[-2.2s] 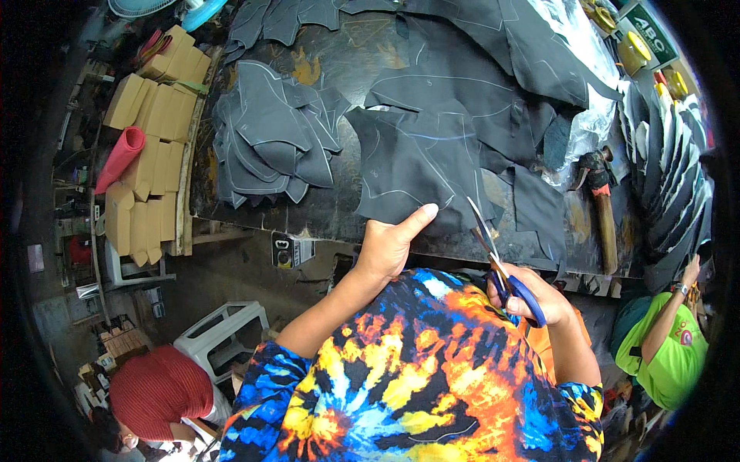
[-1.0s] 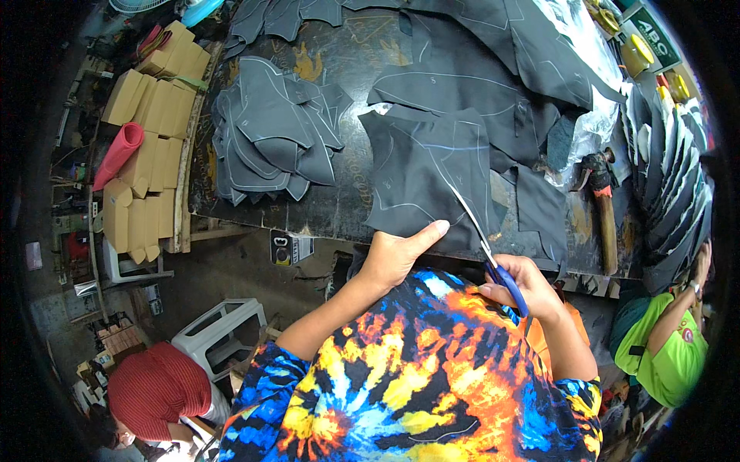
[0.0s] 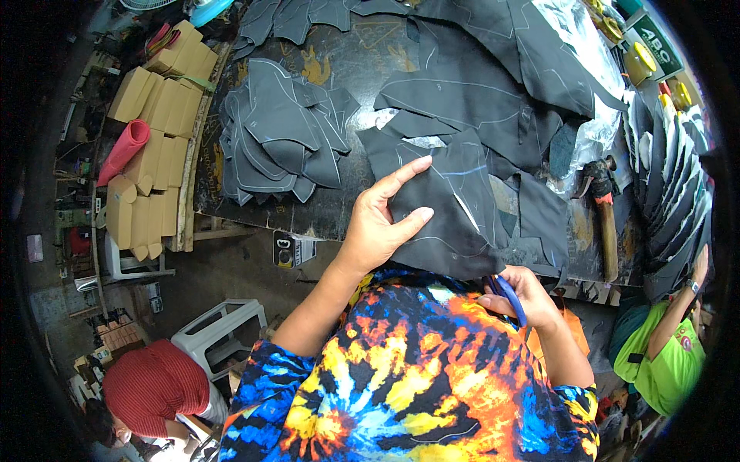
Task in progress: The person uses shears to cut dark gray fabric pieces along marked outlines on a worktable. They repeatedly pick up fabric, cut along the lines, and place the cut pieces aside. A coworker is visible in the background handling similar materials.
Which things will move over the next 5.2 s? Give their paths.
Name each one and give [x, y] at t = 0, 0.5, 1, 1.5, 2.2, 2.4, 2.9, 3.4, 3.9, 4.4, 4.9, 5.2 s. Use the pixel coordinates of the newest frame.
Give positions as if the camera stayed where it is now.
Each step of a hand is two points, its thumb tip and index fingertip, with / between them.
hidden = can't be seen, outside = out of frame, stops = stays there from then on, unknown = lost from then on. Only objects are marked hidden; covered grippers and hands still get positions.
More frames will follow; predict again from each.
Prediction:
blue-handled shears: [490, 268] [491, 251] [474, 220] [457, 241] [458, 233] [463, 229] [477, 230] [477, 232] [489, 249] [496, 240] [542, 152] [557, 163]
dark gray outlined fabric piece: [434, 208] [447, 219] [442, 219] [398, 187] [410, 194] [417, 190] [436, 195] [427, 202] [425, 244] [435, 236] [478, 204] [499, 162]
left hand: [430, 214]/[427, 161] [443, 227]/[434, 171] [441, 226]/[426, 170] [411, 193]/[391, 139] [427, 209]/[404, 142] [436, 218]/[418, 157] [437, 217]/[440, 174] [439, 219]/[440, 186] [424, 252]/[449, 223] [430, 223]/[441, 217] [457, 168]/[465, 152] [465, 186]/[461, 130]
right hand: [480, 301]/[486, 297] [464, 294]/[464, 267] [455, 275]/[450, 238] [448, 282]/[451, 267] [441, 274]/[460, 271] [442, 267]/[460, 266] [456, 270]/[461, 256] [461, 282]/[473, 275] [480, 293]/[499, 282] [485, 282]/[508, 279] [496, 194]/[505, 188] [505, 192]/[506, 176]

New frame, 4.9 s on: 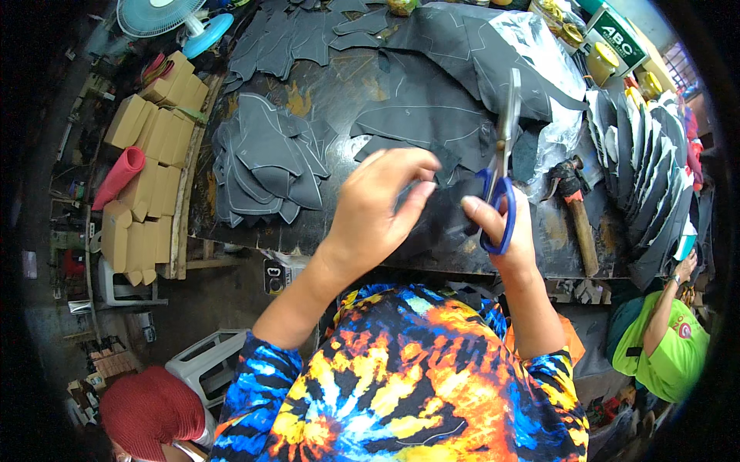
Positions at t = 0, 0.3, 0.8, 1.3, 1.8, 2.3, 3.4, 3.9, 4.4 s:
blue-handled shears: [502, 159] [516, 167] [484, 228] [469, 233] [469, 230] [467, 238] [463, 225] [470, 251] [468, 254]
dark gray outlined fabric piece: [445, 214] [461, 174] [419, 142] [420, 156] [414, 159] [420, 166] [414, 174] [404, 187] [410, 197]
left hand: [422, 182]/[427, 167] [428, 196]/[427, 149] [415, 166]/[393, 115] [428, 184]/[407, 124] [426, 192]/[409, 135] [438, 200]/[402, 138] [429, 186]/[414, 144] [410, 209]/[414, 149] [415, 222]/[430, 162]
right hand: [462, 203]/[472, 197] [469, 199]/[471, 186] [479, 273]/[474, 261] [454, 273]/[469, 261] [455, 278]/[467, 268] [437, 269]/[452, 269] [436, 263]/[452, 264] [480, 302]/[475, 286] [467, 303]/[476, 286]

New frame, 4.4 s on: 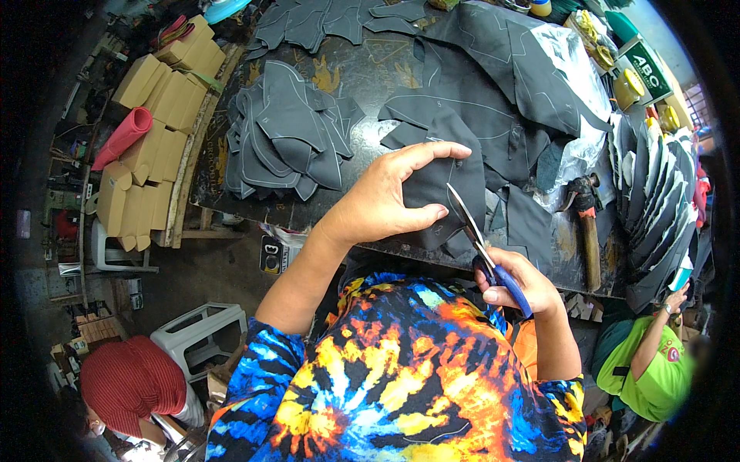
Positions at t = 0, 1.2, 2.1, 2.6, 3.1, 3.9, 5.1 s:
blue-handled shears: [483, 252] [479, 247] [492, 232] [487, 242] [492, 259] [524, 175] [517, 185]
dark gray outlined fabric piece: [439, 187] [455, 200] [464, 223] [445, 229] [423, 244] [448, 220] [433, 197]
left hand: [441, 213]/[463, 155] [457, 206]/[452, 153] [461, 227]/[466, 179] [441, 235]/[457, 193] [422, 249]/[453, 214] [435, 226]/[441, 170] [403, 175]/[381, 131]
right hand: [479, 300]/[487, 284] [452, 279]/[466, 279] [464, 268]/[459, 229] [469, 279]/[485, 279] [487, 293]/[505, 292] [488, 203]/[497, 199] [483, 211]/[489, 207]

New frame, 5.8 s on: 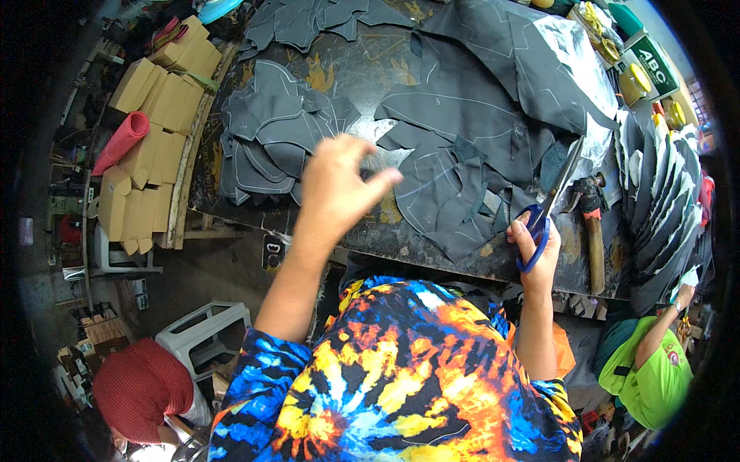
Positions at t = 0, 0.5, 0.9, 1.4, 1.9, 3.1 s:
blue-handled shears: [546, 208] [555, 206] [509, 165] [475, 223] [470, 210] [477, 217]
dark gray fabric piece with blue line: [437, 196] [449, 155] [437, 174] [417, 129] [420, 141] [432, 146]
left hand: [383, 173]/[368, 154] [419, 153]/[389, 92] [450, 214]/[453, 154] [432, 155]/[411, 100] [437, 164]/[419, 106] [452, 194]/[426, 123]
right hand: [511, 223]/[519, 226] [516, 233]/[523, 216] [466, 203]/[483, 196] [459, 263]/[467, 255] [445, 245]/[462, 242] [449, 248]/[462, 246]

